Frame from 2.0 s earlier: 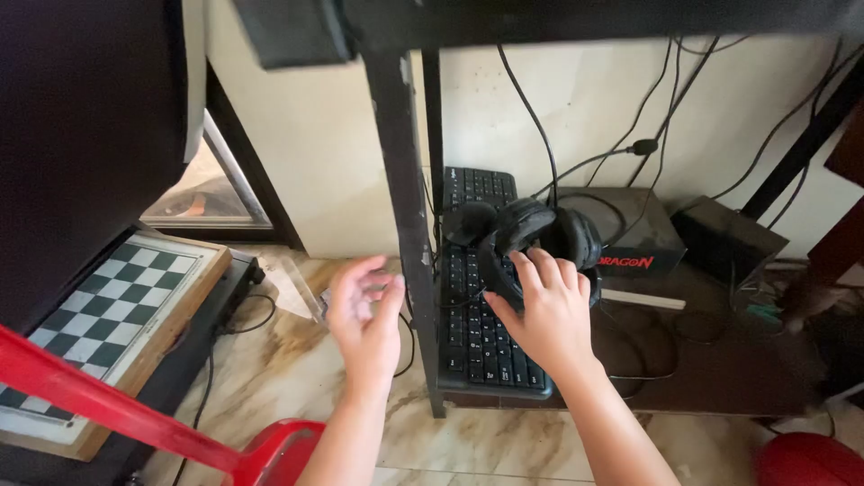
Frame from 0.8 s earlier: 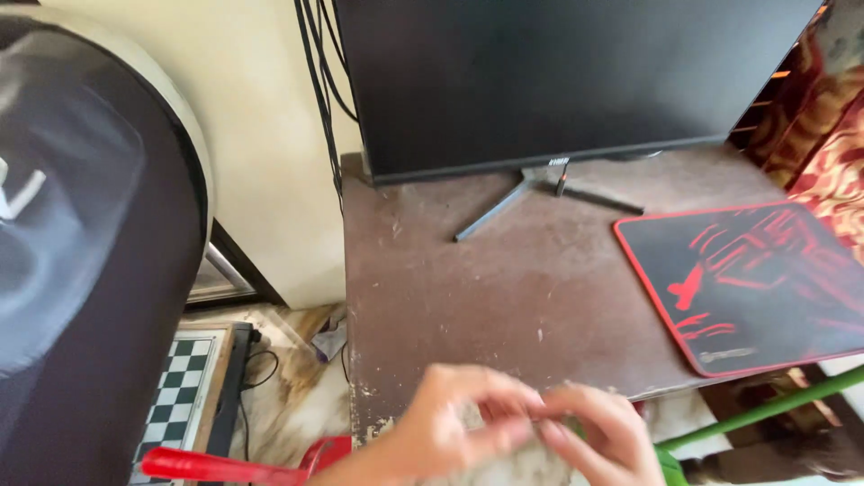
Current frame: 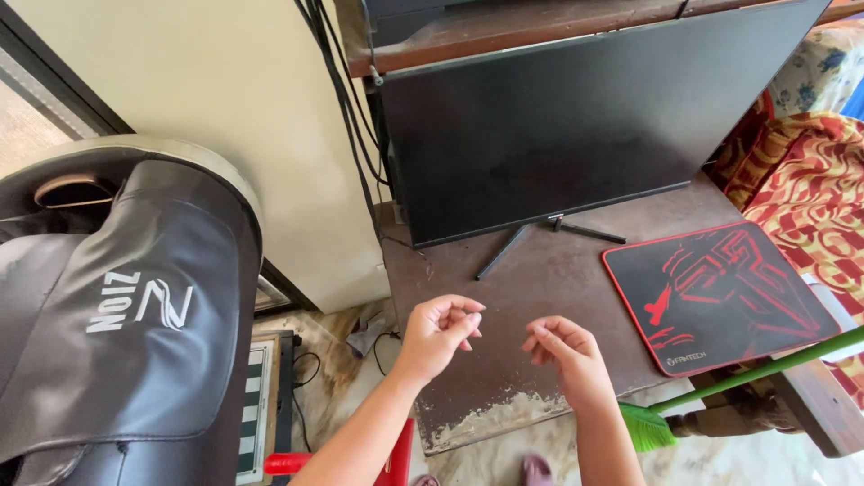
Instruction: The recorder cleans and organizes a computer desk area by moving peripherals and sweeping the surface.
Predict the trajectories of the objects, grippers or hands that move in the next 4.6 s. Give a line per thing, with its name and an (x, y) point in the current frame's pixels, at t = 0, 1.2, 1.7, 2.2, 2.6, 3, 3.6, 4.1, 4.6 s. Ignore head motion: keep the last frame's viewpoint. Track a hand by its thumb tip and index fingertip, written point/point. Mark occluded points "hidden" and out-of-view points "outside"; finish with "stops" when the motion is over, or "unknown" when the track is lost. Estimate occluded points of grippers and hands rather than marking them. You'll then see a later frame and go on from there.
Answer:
black and red mouse pad: (715, 297) (715, 297) (715, 297) (713, 298) (708, 289) (706, 283) (739, 261) (692, 282) (681, 279)
left hand: (476, 317)/(482, 311) (492, 227)/(464, 228) (509, 238)/(486, 235) (609, 278)/(585, 271) (597, 262)/(588, 267) (590, 264)/(569, 249) (609, 248)/(596, 233) (604, 275)/(584, 254) (589, 250)/(576, 242)
right hand: (541, 330)/(530, 330) (638, 198)/(627, 189) (640, 224)/(640, 208) (693, 289)/(734, 265) (683, 285)/(717, 260) (679, 272)/(712, 249) (689, 188)/(702, 169) (692, 239)/(698, 222) (713, 219)/(725, 210)

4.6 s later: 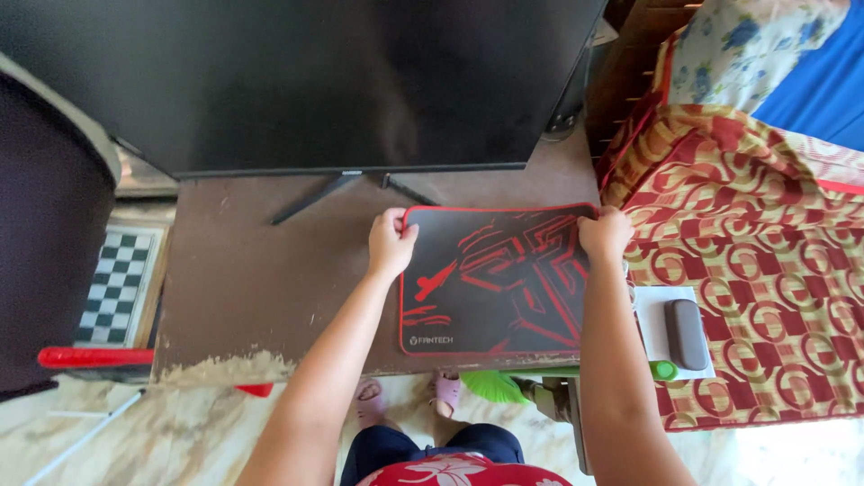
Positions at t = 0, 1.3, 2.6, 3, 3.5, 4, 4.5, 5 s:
black and red mouse pad: (499, 281) outside outside outside outside outside outside outside
left hand: (416, 227)/(405, 215) (435, 373)/(431, 372) outside outside outside outside outside outside
right hand: (578, 220)/(597, 212) outside outside outside outside outside outside outside

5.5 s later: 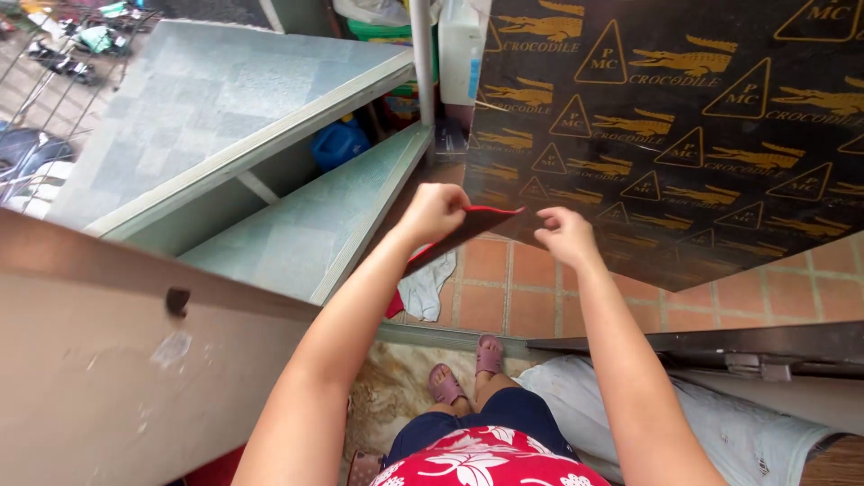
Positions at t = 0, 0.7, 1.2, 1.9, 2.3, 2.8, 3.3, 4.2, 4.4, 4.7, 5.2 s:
black and red mouse pad: (462, 231) (575, 229) (514, 188) (600, 206) (650, 277) (615, 195) (596, 227) (575, 211) (564, 161) (548, 227) (530, 156)
left hand: (460, 210)/(465, 206) (542, 219)/(536, 210) (551, 166)/(550, 169) (629, 183)/(625, 180) (688, 294)/(690, 297) (636, 201)/(644, 199) (587, 142)/(593, 99) (377, 124)/(359, 118) (338, 83)/(313, 76) (492, 224)/(485, 222) (455, 173)/(457, 170)
right hand: (542, 233)/(548, 209) (573, 212)/(579, 212) (589, 279)/(601, 275) (595, 279)/(615, 271) (629, 286)/(697, 282) (624, 244)/(681, 232) (628, 202)/(626, 211) (606, 194)/(605, 191) (572, 178)/(571, 172) (576, 197)/(581, 188) (591, 196)/(592, 187)

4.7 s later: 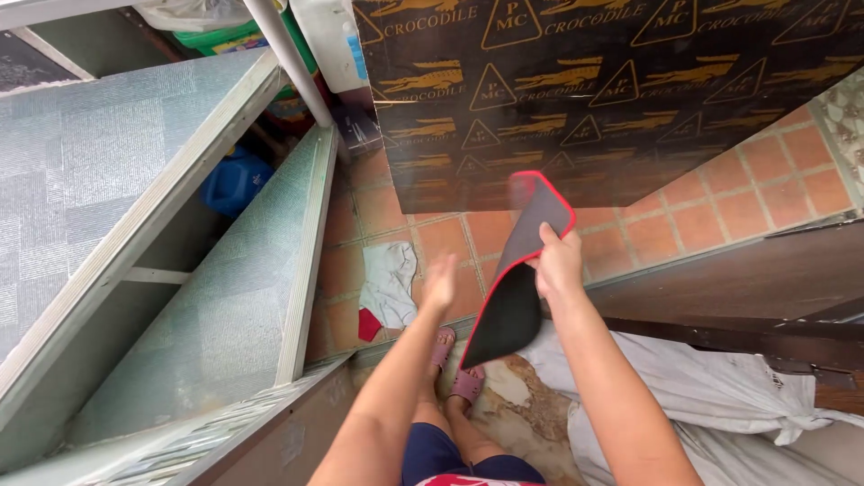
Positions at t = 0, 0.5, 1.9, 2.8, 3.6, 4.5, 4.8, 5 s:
black and red mouse pad: (522, 263) (473, 183) (444, 245) (537, 236) (502, 218) (472, 300) (482, 253) (487, 257)
left hand: (453, 257)/(443, 250) (392, 228)/(393, 218) (462, 218)/(464, 210) (380, 235)/(361, 218) (437, 262)/(440, 244) (416, 261)/(417, 249) (427, 260)/(435, 252) (433, 201)/(444, 201)
right hand: (543, 220)/(543, 205) (560, 218)/(555, 200) (473, 249)/(466, 242) (558, 206)/(559, 196) (555, 221)/(637, 191) (542, 260)/(553, 260) (551, 294)/(563, 294) (562, 267)/(574, 269)

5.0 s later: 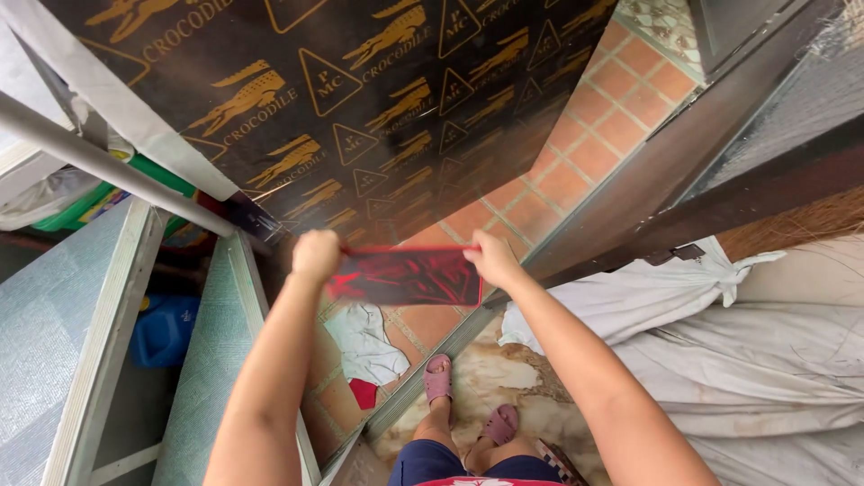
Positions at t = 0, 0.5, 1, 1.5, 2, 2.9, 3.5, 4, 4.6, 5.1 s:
black and red mouse pad: (405, 277) (430, 342) (513, 340) outside outside outside outside outside hidden hidden
left hand: (339, 254)/(348, 250) (359, 323)/(361, 321) (457, 328)/(459, 326) (858, 476)/(863, 472) outside outside unknown
right hand: (466, 253)/(476, 250) (471, 269)/(475, 267) (585, 378)/(591, 375) outside outside outside unknown

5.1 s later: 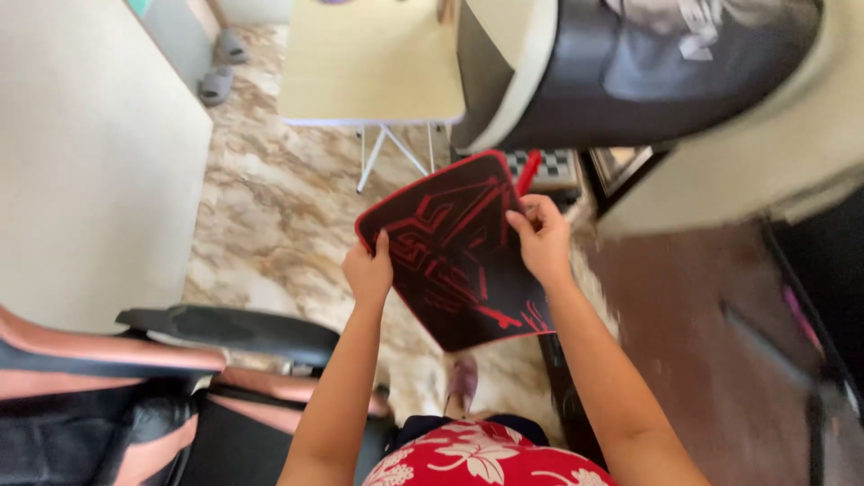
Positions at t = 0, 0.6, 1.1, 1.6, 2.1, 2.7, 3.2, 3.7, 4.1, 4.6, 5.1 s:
black and red mouse pad: (456, 251) (400, 133) (372, 97) (372, 108) (379, 100) (379, 100) (379, 100) (379, 100) hidden hidden hidden
left hand: (383, 230)/(378, 237) (340, 141)/(346, 145) (344, 143)/(347, 147) (371, 124)/(370, 103) (447, 145)/(463, 132) (556, 221)/(557, 222) (574, 250)/(575, 254) (598, 267)/(597, 271) (654, 393)/(655, 398) outside outside
right hand: (512, 212)/(520, 204) (399, 56)/(399, 42) (367, 77)/(371, 60) (392, 117)/(403, 104) (468, 143)/(478, 144) (569, 239)/(568, 246) (582, 273)/(582, 279) (601, 309)/(606, 311) (672, 467)/(676, 470) outside outside

